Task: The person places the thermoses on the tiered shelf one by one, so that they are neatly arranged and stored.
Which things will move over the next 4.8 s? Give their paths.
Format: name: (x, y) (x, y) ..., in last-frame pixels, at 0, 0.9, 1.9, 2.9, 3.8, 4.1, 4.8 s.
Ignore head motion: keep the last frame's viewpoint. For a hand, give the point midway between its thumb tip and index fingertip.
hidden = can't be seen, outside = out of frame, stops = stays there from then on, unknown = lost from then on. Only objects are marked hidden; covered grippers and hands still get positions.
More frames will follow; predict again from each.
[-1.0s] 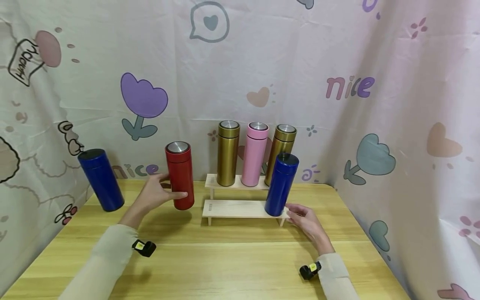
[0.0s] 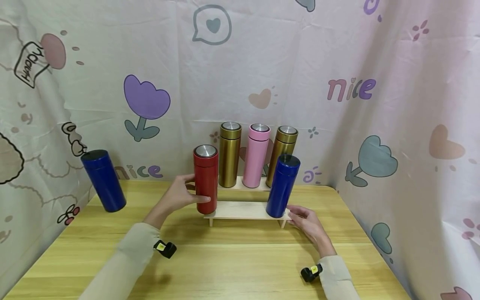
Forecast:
red thermos: (206, 179) (223, 183) (240, 183) (249, 184) (255, 185) stops
left hand: (202, 190) (218, 193) (235, 193) (245, 192) (250, 194) stops

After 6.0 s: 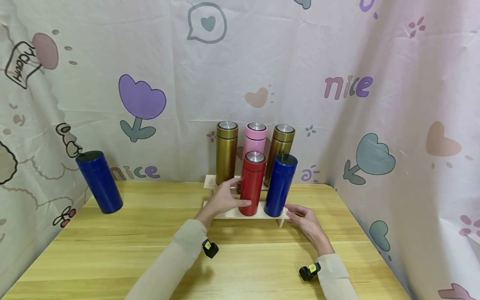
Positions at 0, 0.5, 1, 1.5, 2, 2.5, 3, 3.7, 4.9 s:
left hand: (243, 192) (230, 195) (205, 196) (176, 195) (137, 196) (115, 202) (99, 206) (91, 200) (96, 192)

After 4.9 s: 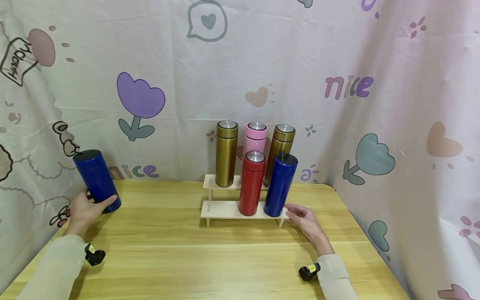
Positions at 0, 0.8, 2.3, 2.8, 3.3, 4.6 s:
blue thermos: (98, 181) (98, 181) (106, 179) (125, 173) (140, 173) (180, 178)
left hand: (93, 192) (92, 192) (103, 192) (123, 186) (137, 186) (176, 189)

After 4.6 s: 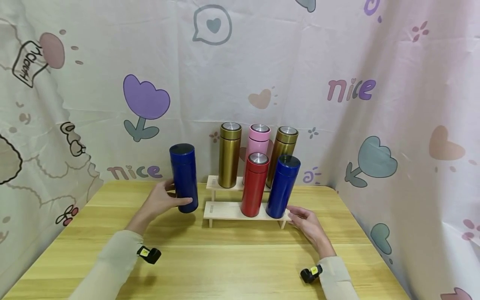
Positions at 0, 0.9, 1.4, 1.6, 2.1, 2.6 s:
blue thermos: (185, 178) (200, 178) (212, 180) (215, 181) (221, 181) (225, 182)
left hand: (180, 190) (195, 190) (206, 191) (209, 191) (215, 192) (219, 193)

